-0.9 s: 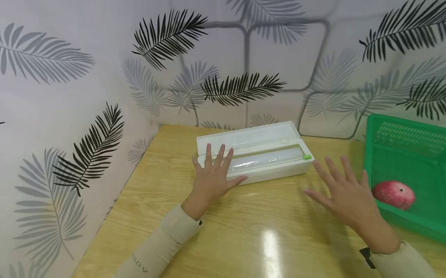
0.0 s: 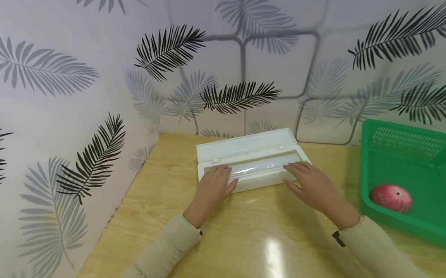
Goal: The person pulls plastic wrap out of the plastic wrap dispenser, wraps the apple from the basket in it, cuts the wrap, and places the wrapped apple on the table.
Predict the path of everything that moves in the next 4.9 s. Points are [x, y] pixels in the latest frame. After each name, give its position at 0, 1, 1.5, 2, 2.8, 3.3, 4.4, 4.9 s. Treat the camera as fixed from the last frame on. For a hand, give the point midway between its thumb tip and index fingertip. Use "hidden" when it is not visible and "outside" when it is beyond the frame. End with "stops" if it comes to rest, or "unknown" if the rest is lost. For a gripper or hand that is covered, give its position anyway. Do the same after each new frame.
white plastic wrap dispenser: [252, 161] [253, 160] [258, 155] [263, 149] [264, 144] stops
left hand: [233, 172] [233, 167] [236, 159] [240, 152] [243, 147] [243, 145] [241, 141] [240, 141]
right hand: [281, 172] [275, 165] [278, 162] [281, 161] [282, 149] [284, 149] [287, 143] [288, 142]

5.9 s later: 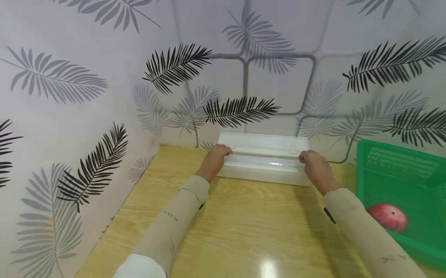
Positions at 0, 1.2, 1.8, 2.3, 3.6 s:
clear plastic wrap sheet: [264, 159] [269, 143] [270, 135] [272, 129] [276, 113]
left hand: [230, 152] [224, 132] [222, 119] [219, 107] [208, 77]
right hand: [296, 158] [311, 137] [318, 123] [326, 112] [362, 77]

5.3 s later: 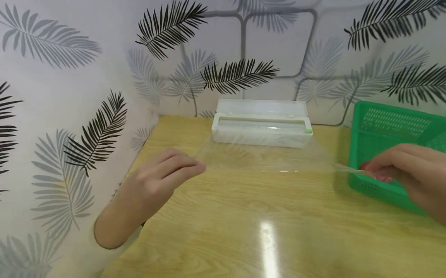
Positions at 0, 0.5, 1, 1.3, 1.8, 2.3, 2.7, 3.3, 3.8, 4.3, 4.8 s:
clear plastic wrap sheet: [272, 151] [269, 162] [267, 168] [266, 170] [264, 171] [263, 173] [261, 176] [260, 181] stops
left hand: [202, 164] [204, 181] [205, 185] [207, 188] [210, 193] [213, 198] [215, 203] [216, 210] [220, 213] stops
right hand: [364, 166] [347, 187] [332, 197] [324, 199] [312, 201] [308, 203] [303, 209] [295, 218] [294, 221] [301, 202] [351, 155]

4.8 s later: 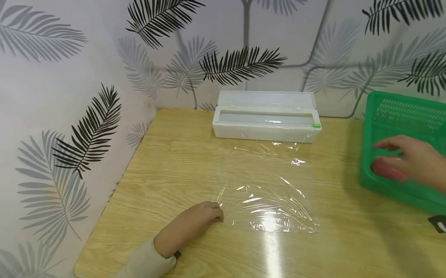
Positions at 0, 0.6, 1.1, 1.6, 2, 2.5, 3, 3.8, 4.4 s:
red apple: [390, 169] [390, 169] [390, 166] [401, 152] [386, 151] [348, 159] [316, 170] [264, 178] [261, 178]
right hand: [364, 153] [377, 161] [376, 161] [388, 146] [369, 148] [334, 157] [307, 166] [257, 173] [253, 170]

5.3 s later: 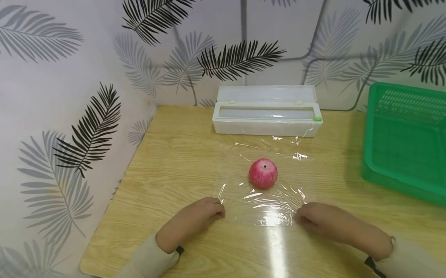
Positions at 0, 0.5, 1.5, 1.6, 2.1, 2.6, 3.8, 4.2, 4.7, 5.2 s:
clear plastic wrap sheet: [265, 181] [264, 173] [264, 161] [264, 161] [264, 160] [264, 160] [265, 161] [264, 161] [265, 157] [265, 155]
left hand: [224, 211] [221, 197] [220, 171] [220, 171] [222, 161] [225, 159] [231, 165] [244, 171] [258, 170] [261, 166]
right hand: [296, 216] [301, 200] [300, 170] [300, 170] [298, 164] [295, 164] [290, 166] [276, 175] [267, 172] [264, 167]

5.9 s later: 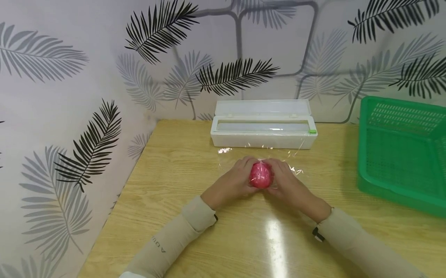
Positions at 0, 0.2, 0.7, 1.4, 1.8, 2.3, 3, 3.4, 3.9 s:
clear plastic wrap sheet: [262, 162] [262, 161] [263, 157] [264, 156] [265, 157] [266, 156] [265, 153] [264, 150] [264, 147]
red apple: [261, 175] [260, 175] [262, 167] [263, 160] [265, 161] [265, 158] [262, 154] [262, 150] [262, 147]
left hand: [259, 173] [258, 174] [257, 165] [257, 156] [258, 154] [263, 159] [262, 155] [258, 152] [258, 148]
right hand: [261, 173] [261, 173] [262, 166] [265, 155] [266, 152] [268, 149] [270, 146] [268, 151] [266, 150]

